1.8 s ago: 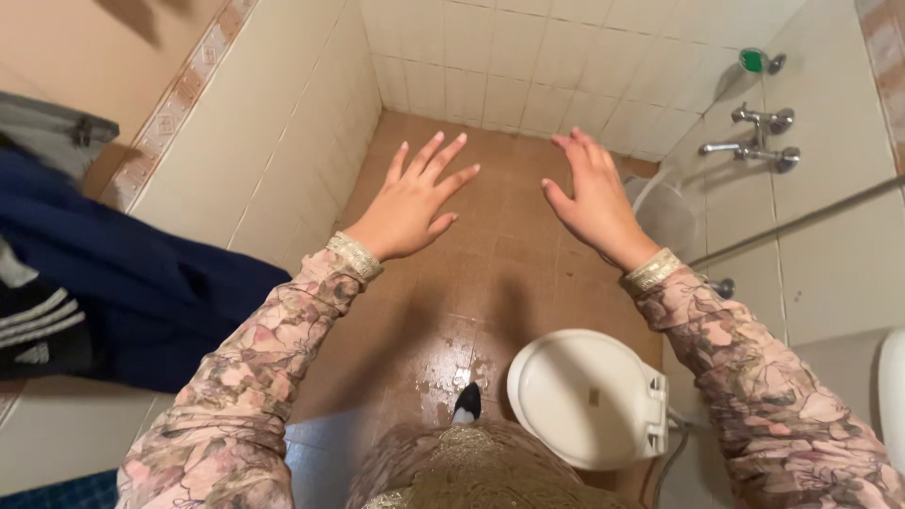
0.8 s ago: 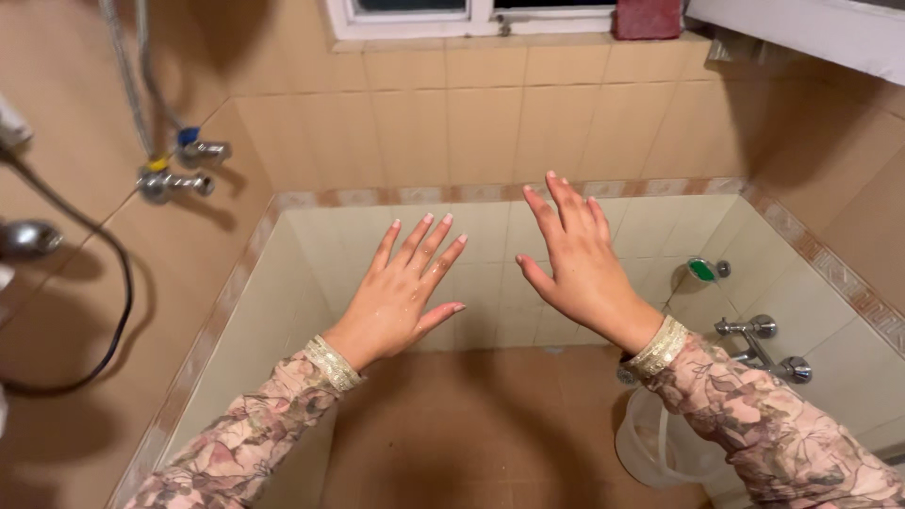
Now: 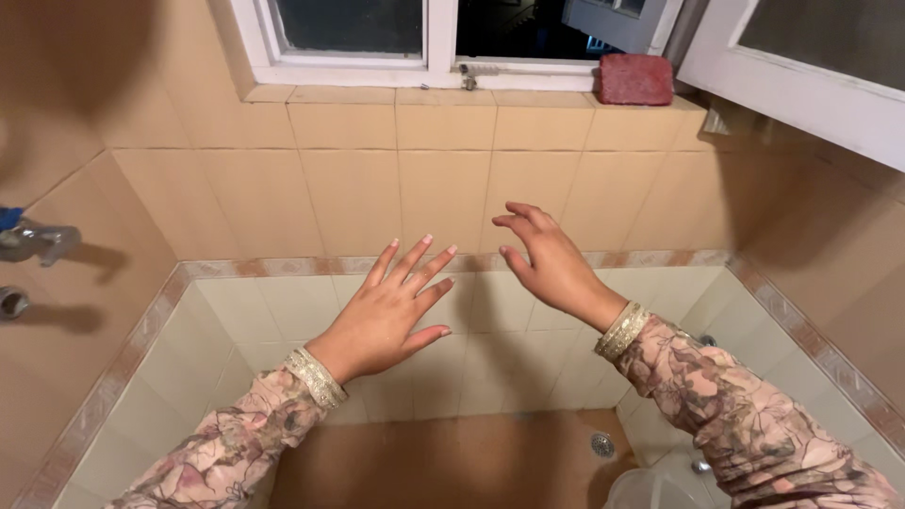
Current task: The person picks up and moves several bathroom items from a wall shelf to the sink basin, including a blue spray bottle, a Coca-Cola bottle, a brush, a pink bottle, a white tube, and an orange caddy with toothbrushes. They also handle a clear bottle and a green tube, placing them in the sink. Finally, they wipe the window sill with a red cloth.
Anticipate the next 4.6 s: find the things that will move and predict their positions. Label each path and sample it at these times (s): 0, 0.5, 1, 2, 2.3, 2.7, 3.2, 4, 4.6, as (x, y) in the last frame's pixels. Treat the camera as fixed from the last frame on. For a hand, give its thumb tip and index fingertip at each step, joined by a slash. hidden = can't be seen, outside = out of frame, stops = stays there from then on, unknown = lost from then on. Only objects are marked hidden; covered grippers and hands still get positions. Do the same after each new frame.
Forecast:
small clear bottle with black end: (485, 69) (485, 69) (473, 69) (578, 170) (635, 207) (654, 258) (673, 369) outside outside
left hand: (448, 333)/(447, 283) (423, 177)/(424, 136) (434, 123)/(426, 94) (571, 184)/(575, 155) (622, 221)/(631, 199) (633, 263)/(647, 242) (652, 363)/(680, 355) outside outside
right hand: (503, 251)/(497, 220) (497, 126)/(494, 121) (486, 80)/(483, 67) (588, 180)/(590, 170) (640, 221)/(645, 208) (649, 271)/(668, 250) (664, 383)/(696, 377) outside outside

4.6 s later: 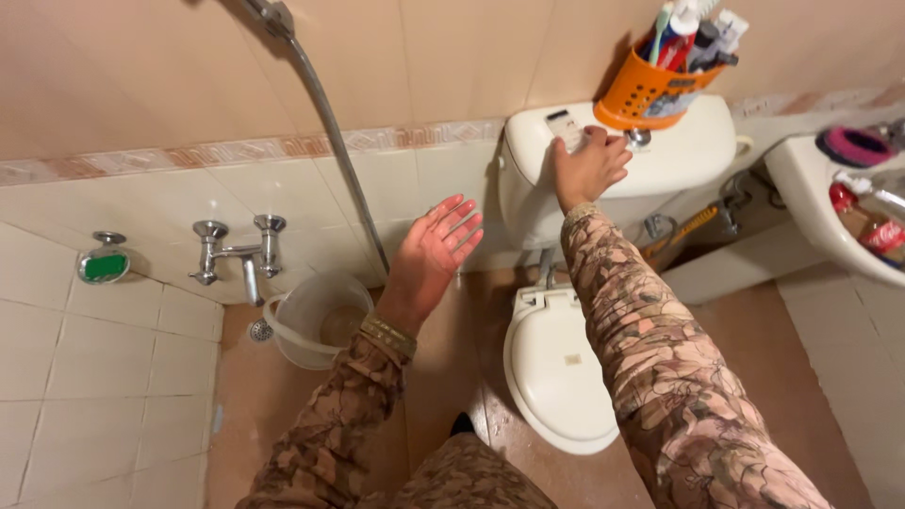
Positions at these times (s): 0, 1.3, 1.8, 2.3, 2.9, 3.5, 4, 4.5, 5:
left hand: (434, 211)/(460, 199) outside unknown
right hand: (557, 144)/(587, 133) outside outside outside unknown

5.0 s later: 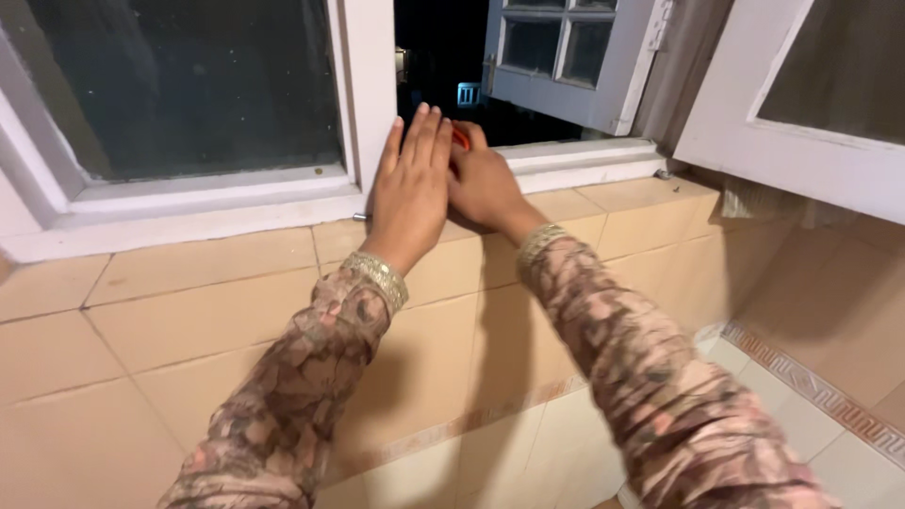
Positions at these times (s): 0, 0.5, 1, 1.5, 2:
red cloth: (460, 139) (508, 134) (568, 132) (627, 127) (593, 147)
left hand: (439, 172)/(442, 120) (447, 168)/(426, 117) (449, 169)/(437, 122) (520, 172)/(495, 148) (531, 178)/(519, 161)
right hand: (438, 169)/(441, 145) (494, 158)/(504, 144) (552, 156)/(559, 139) (615, 151)/(627, 137) (577, 176)/(596, 151)

